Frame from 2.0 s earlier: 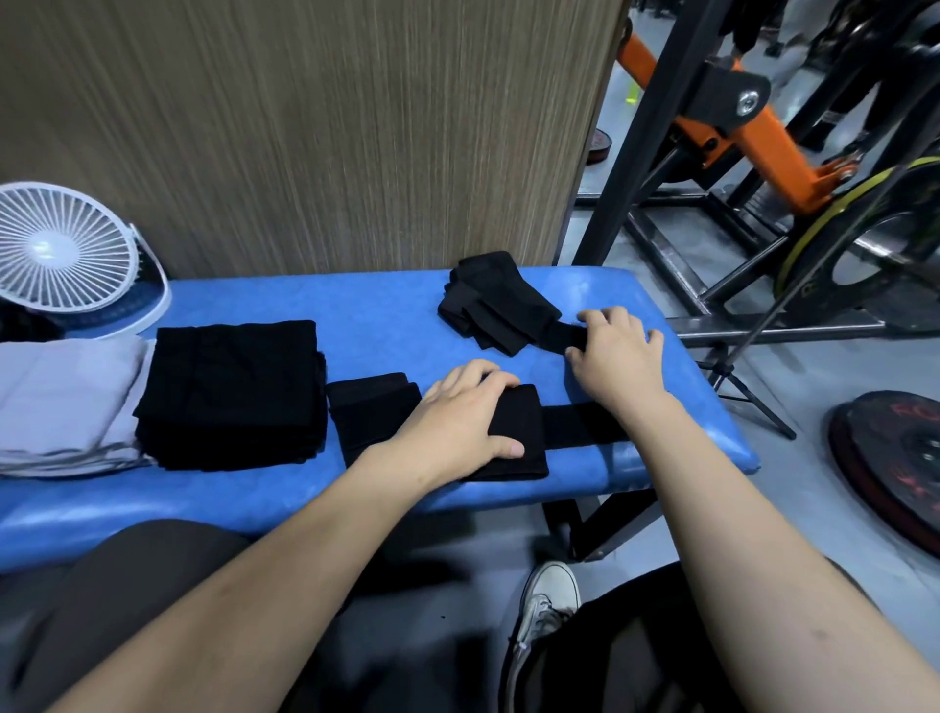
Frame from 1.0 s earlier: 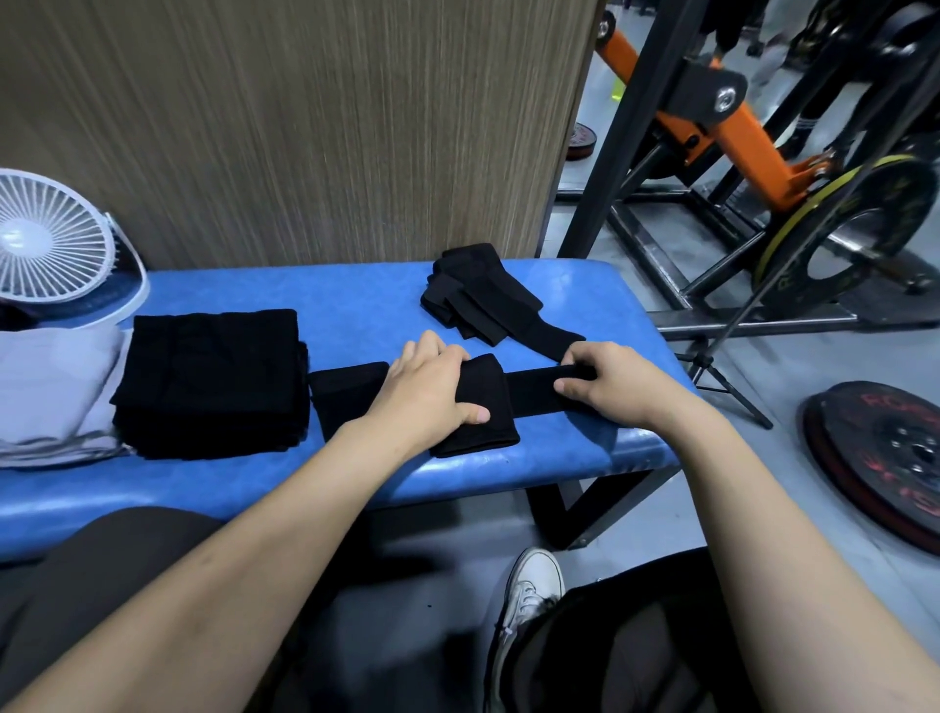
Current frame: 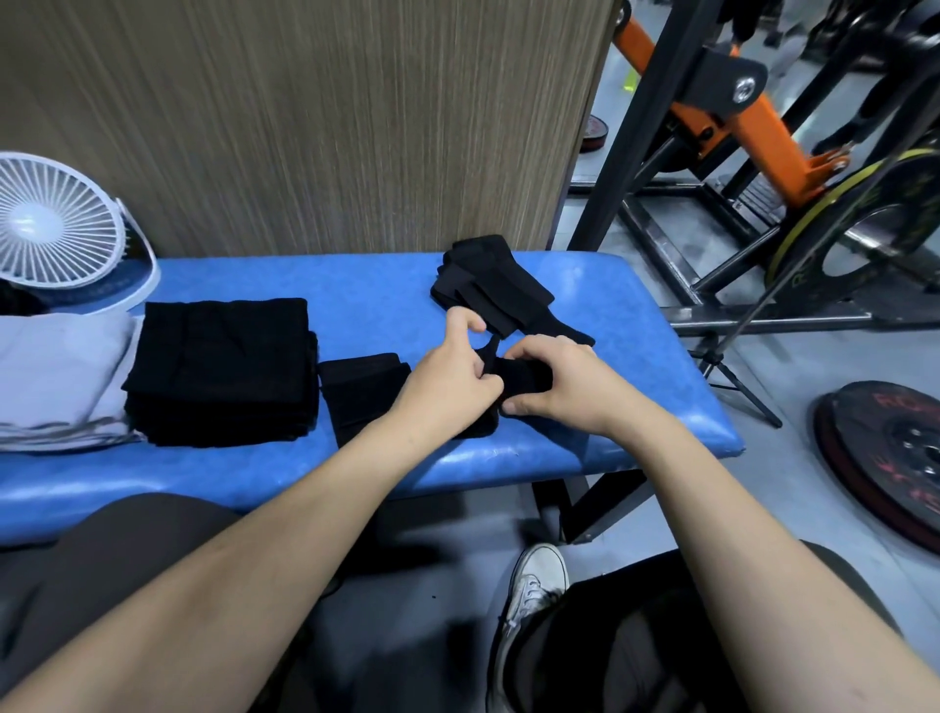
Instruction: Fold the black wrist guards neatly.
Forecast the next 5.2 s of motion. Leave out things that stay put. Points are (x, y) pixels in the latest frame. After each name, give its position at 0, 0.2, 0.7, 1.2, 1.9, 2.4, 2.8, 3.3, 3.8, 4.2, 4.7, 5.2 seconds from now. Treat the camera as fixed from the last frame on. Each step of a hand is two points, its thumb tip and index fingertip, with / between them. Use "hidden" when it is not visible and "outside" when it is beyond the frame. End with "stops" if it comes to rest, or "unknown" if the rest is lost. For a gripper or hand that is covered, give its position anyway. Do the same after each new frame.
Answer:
black wrist guard: (507, 379) (511, 376) (512, 384) (514, 380) (514, 379) (516, 369) (498, 354) (501, 382) (504, 393) (488, 374) (406, 392) (406, 368)
left hand: (489, 380)/(487, 337) (484, 363)/(511, 337) (481, 375)/(492, 360) (487, 372)/(496, 363) (522, 364)/(487, 373) (516, 337)/(494, 355) (490, 327)/(466, 308) (484, 365)/(487, 329) (477, 356)/(487, 340) (475, 336)/(478, 313) (374, 382)/(364, 354) (354, 442)/(367, 406)
right hand: (498, 405)/(502, 362) (524, 402)/(526, 355) (535, 406)/(534, 357) (526, 406)/(520, 349) (518, 393)/(511, 355) (517, 367)/(521, 326) (512, 350)/(522, 307) (500, 417)/(507, 369) (521, 411)/(522, 364) (498, 363)/(510, 339) (389, 378)/(393, 349) (397, 397)/(390, 336)

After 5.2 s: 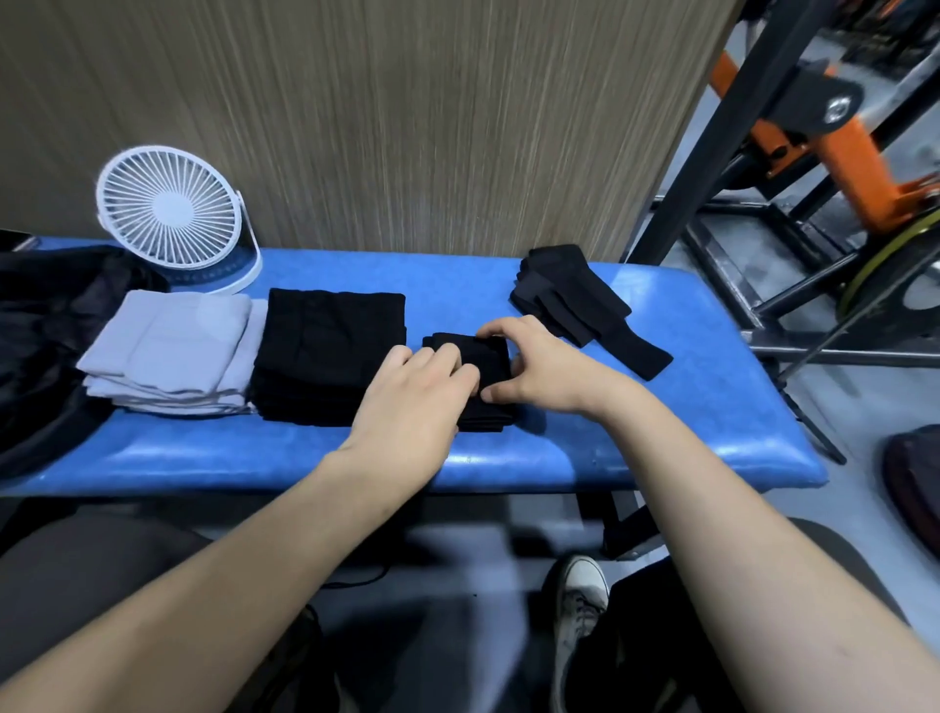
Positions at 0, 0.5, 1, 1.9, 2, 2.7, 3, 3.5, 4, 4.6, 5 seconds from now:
black wrist guard: (476, 368) (465, 359) (431, 364) (431, 364) (431, 364) (431, 364) (431, 364) (431, 364) (431, 364) (431, 364) hidden
black wrist guard: (580, 298) (580, 298) (580, 298) (592, 326) (594, 333) (607, 382) (627, 385) (636, 375) (600, 373) (581, 328) (481, 341)
left hand: (439, 433)/(455, 400) (442, 418)/(433, 385) (540, 328)/(537, 334) (566, 318)/(564, 298) (575, 325)/(568, 299) (579, 368)/(582, 343) (657, 416)/(608, 372) (607, 361)/(592, 364) (566, 358)/(595, 355) (562, 317)/(566, 311) (459, 315)/(460, 304)
right hand: (482, 394)/(477, 336) (466, 382)/(464, 324) (582, 368)/(592, 345) (600, 373)/(619, 331) (614, 385)/(625, 347) (642, 420)/(653, 375) (638, 421)/(646, 375) (627, 399)/(637, 351) (619, 388)/(624, 351) (601, 323)/(611, 295) (500, 335)/(512, 324)

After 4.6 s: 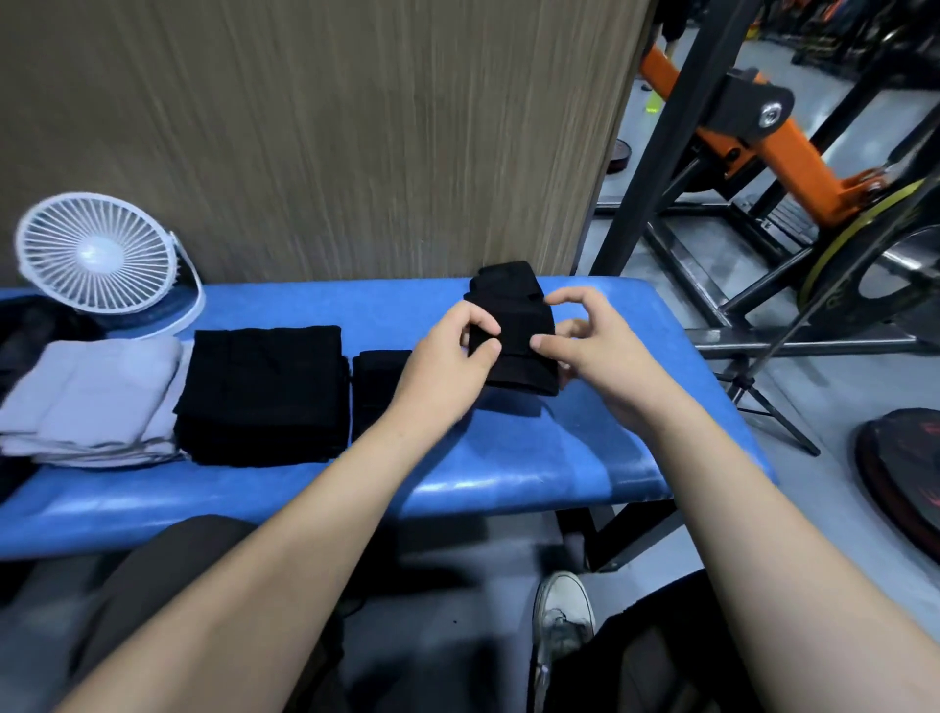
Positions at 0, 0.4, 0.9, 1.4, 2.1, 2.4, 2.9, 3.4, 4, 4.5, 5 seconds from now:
black wrist guard: (517, 347) (415, 368) (399, 381) (384, 371) stops
black wrist guard: (500, 311) (500, 311) (500, 311) (500, 311) (495, 310) (509, 305) (532, 348) (561, 361) (596, 385) (591, 381) (566, 366)
left hand: (494, 339)/(497, 333) (389, 344)/(393, 332) (380, 373)/(378, 361) (426, 343)/(426, 344) (482, 327)/(467, 286) (506, 298)/(499, 259) (532, 308)/(537, 266) (489, 334)/(517, 315) (477, 336)/(495, 320) (508, 362)/(505, 340) (476, 357)/(521, 340)
right hand: (535, 341)/(545, 312) (437, 360)/(449, 348) (409, 369)/(418, 353) (465, 357)/(473, 347) (486, 332)/(506, 297) (503, 340)/(531, 280) (516, 370)/(525, 328) (554, 379)/(591, 361) (623, 343)/(640, 341) (645, 356)/(618, 356) (610, 341)/(613, 328)

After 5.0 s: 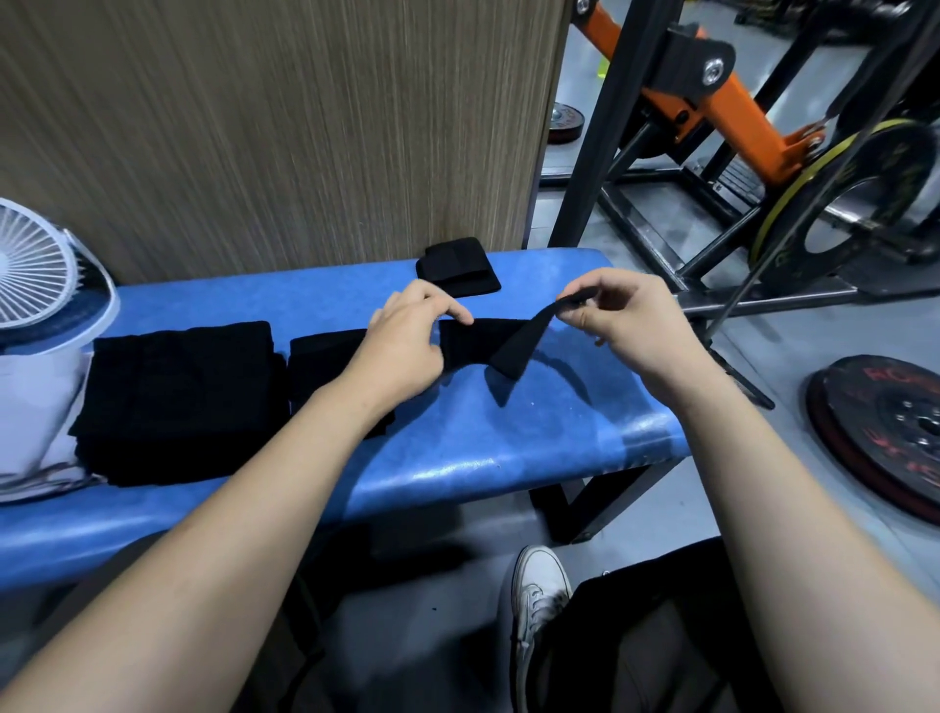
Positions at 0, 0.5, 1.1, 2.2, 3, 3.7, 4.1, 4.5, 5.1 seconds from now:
black wrist guard: (517, 345) (502, 338) (460, 326) (505, 372) (496, 384) (451, 341) (309, 351) (283, 375) (299, 373)
left hand: (423, 344)/(469, 322) (489, 338)/(495, 334) (432, 308)/(446, 283) (508, 380)/(475, 330) (470, 359)/(485, 341) (434, 313)/(439, 295) (303, 318)/(318, 300) (294, 344)/(306, 334) (315, 319)/(332, 304)
right hand: (559, 316)/(561, 302) (505, 333)/(524, 327) (535, 335)/(555, 325) (540, 412)/(559, 369) (496, 327)/(516, 334) (499, 334)/(501, 316) (384, 341)/(383, 324) (358, 352)/(356, 337) (356, 360)/(359, 338)

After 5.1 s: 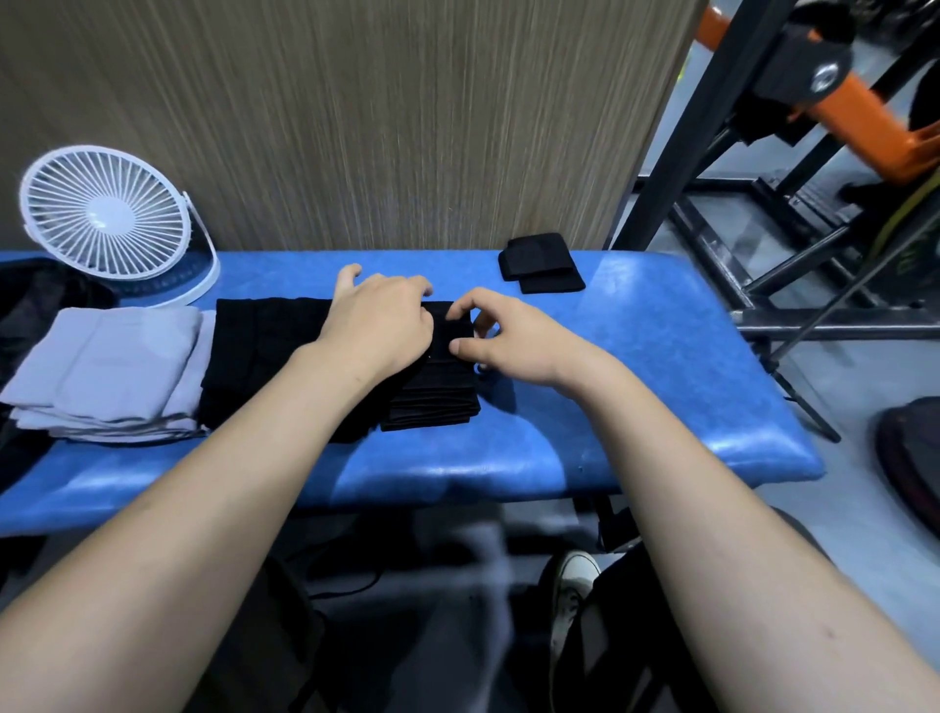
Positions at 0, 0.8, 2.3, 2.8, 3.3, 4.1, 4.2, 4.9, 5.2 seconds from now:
black wrist guard: (441, 350) (503, 340) stops
black wrist guard: (540, 262) (540, 262) (610, 325) (674, 348) (685, 343) (630, 361) (631, 362) (596, 373) (599, 370)
left hand: (412, 300)/(424, 286) (483, 283)/(491, 268) (582, 325)/(557, 345) (587, 358)/(573, 322) (582, 372)/(562, 336) (579, 376)/(552, 344) (580, 376)/(554, 342) (558, 379)/(541, 302) (582, 353)/(553, 312)
right hand: (451, 343)/(453, 322) (531, 307)/(545, 287) (637, 324)/(641, 299) (705, 341)/(700, 325) (711, 331)/(714, 333) (636, 365)/(664, 332) (657, 359)/(670, 329) (591, 355)/(587, 330) (609, 362)/(622, 335)

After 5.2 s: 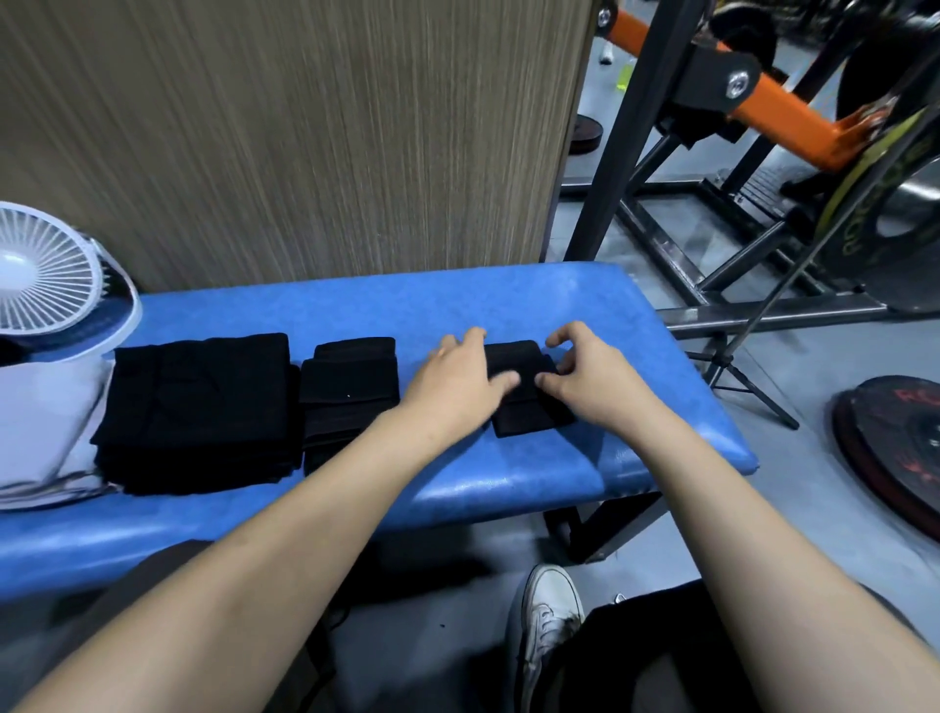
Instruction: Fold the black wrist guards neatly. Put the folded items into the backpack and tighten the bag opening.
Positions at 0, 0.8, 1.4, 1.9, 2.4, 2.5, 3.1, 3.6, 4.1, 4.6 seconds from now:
black wrist guard: (524, 388) (511, 338) (407, 330) (353, 361) (348, 379) (351, 379) (306, 391) stops
stack of folded light gray cloths: (47, 429) (47, 429) (47, 429) (47, 429) (47, 429) (47, 429) (47, 429) (47, 429) (47, 429) (63, 446)
left hand: (510, 372)/(481, 332) (497, 310)/(484, 295) (377, 305)/(380, 278) (318, 322)/(333, 309) (323, 353)/(328, 334) (327, 353)/(332, 336) (207, 340)/(225, 334) outside outside outside
right hand: (539, 377)/(551, 349) (536, 337)/(541, 307) (438, 319)/(440, 298) (386, 349)/(388, 332) (373, 362)/(375, 342) (384, 358)/(382, 341) (351, 302)/(354, 314) (93, 370)/(107, 334) outside outside/(60, 415)

